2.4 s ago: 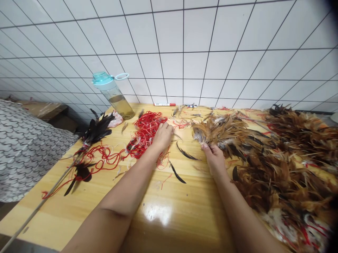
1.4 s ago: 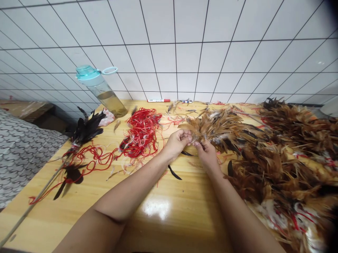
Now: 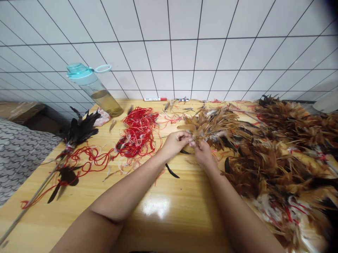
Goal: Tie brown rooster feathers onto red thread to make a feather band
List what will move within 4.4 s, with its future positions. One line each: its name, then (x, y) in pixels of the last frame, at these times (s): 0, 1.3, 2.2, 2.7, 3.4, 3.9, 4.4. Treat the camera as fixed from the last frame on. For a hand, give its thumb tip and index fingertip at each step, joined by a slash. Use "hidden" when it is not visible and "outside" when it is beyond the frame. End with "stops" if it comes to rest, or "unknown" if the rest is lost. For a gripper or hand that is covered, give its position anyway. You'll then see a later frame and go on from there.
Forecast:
left hand: (194, 139)/(192, 141) (192, 136)/(187, 140) (193, 139)/(194, 139) (195, 141)/(195, 141) (197, 139)/(196, 139) (186, 131)/(188, 128) (153, 113)/(155, 112)
right hand: (191, 142)/(191, 147) (188, 144)/(185, 145) (190, 142)/(191, 145) (191, 143)/(192, 146) (193, 140)/(195, 144) (196, 139)/(197, 142) (194, 138)/(193, 139)

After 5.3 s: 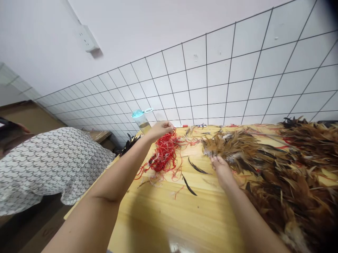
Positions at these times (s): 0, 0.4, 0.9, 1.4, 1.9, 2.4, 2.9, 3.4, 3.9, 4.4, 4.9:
short piece of red thread: (173, 134) (196, 156) (203, 162) (206, 160) (211, 164) (206, 166) (200, 168) (209, 162) (206, 167) (203, 171) (204, 171)
left hand: (175, 129)/(173, 130) (198, 151)/(197, 153) (203, 155)/(202, 157) (203, 155)/(203, 158) (200, 158)/(199, 161) (206, 167)/(204, 168) (202, 157)/(202, 161) (204, 166)/(204, 169) (199, 163)/(198, 167) (199, 161)/(198, 164) (202, 165)/(202, 167)
right hand: (211, 156)/(212, 159) (208, 158)/(208, 159) (205, 158)/(207, 162) (206, 160)/(208, 161) (210, 155)/(209, 161) (211, 164)/(208, 165) (204, 170)/(199, 169) (209, 161)/(207, 166) (205, 171)/(201, 171) (201, 162)/(203, 168) (203, 163)/(206, 166)

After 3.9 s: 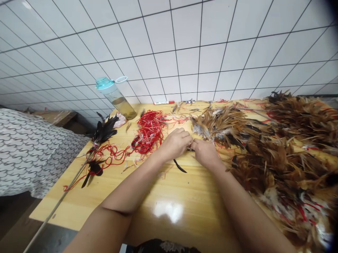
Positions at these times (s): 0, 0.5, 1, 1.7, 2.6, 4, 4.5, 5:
strung band of brown feathers: (219, 124) (217, 124) (217, 125) (214, 125) stops
short piece of red thread: (197, 145) (194, 150) (195, 150) (194, 151) (192, 154) (191, 148) stops
left hand: (190, 142)/(189, 146) (190, 140)/(188, 143) (193, 144)/(193, 145) (191, 138)/(190, 140) (192, 144)/(194, 143) (188, 142)/(190, 139) (190, 140)/(189, 136) (191, 139)/(193, 139)
right hand: (195, 149)/(191, 149) (192, 141)/(194, 147) (194, 142)/(196, 144) (193, 144)/(193, 143) (194, 147)/(195, 149) (189, 143)/(191, 146) stops

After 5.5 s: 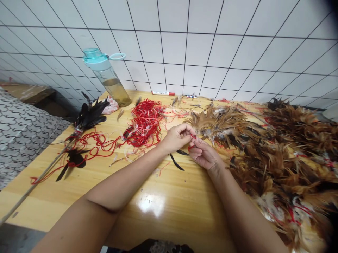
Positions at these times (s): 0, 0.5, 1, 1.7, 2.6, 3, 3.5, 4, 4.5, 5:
short piece of red thread: (192, 142) (191, 145) (191, 144) (191, 144) (189, 144) (188, 143) (185, 132) (191, 137) stops
left hand: (193, 137)/(194, 135) (190, 134)/(194, 135) (188, 134)/(193, 133) (189, 134)/(192, 134) (192, 136)/(192, 135) (195, 136)/(191, 134) (184, 130)/(185, 130) (187, 136)/(190, 138) stops

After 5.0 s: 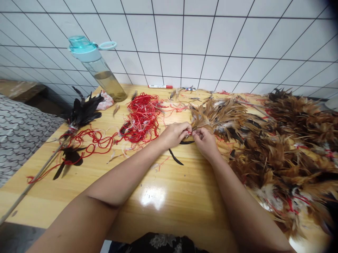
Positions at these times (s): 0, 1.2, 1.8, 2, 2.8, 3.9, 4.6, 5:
short piece of red thread: (190, 133) (191, 130) (186, 129) (185, 128) (192, 132) (194, 137) (293, 182) (300, 222)
small bunch of brown feathers: (198, 121) (197, 122) (191, 126) (191, 126) (181, 124) (185, 127) (297, 162) (299, 197)
left hand: (187, 132)/(190, 133) (188, 128)/(188, 128) (184, 124)/(182, 125) (184, 125)/(182, 125) (193, 131)/(189, 132) (194, 135)/(193, 134) (185, 126)/(188, 125) (185, 129)/(188, 127)
right hand: (193, 133)/(192, 134) (191, 133)/(192, 136) (193, 137)/(189, 141) (194, 137)/(190, 140) (196, 134)/(192, 132) (193, 136)/(193, 139) (277, 180)/(273, 178) (292, 223)/(288, 225)

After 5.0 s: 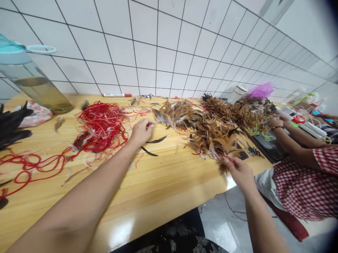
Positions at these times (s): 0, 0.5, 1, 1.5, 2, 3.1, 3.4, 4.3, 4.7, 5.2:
short piece of red thread: (227, 157) (229, 159) (228, 166) (240, 157) (225, 150) hidden hidden hidden hidden hidden
small bunch of brown feathers: (224, 145) (222, 148) (223, 153) (233, 153) (221, 142) hidden hidden hidden hidden hidden
left hand: (152, 125)/(154, 124) (151, 127)/(153, 126) (151, 128)/(153, 126) (151, 128)/(153, 127) (151, 128)/(154, 127) (161, 138)/(162, 140) (158, 122)/(157, 124) (160, 125)/(158, 126) (162, 127)/(163, 128) (165, 123)/(162, 126)
right hand: (224, 159)/(224, 164) (226, 158)/(227, 159) (229, 168)/(227, 161) (238, 158)/(238, 159) (227, 150)/(232, 145) (171, 125)/(169, 125) (171, 125)/(168, 125) (164, 126)/(162, 126) (167, 123)/(168, 127) (170, 120)/(171, 122)

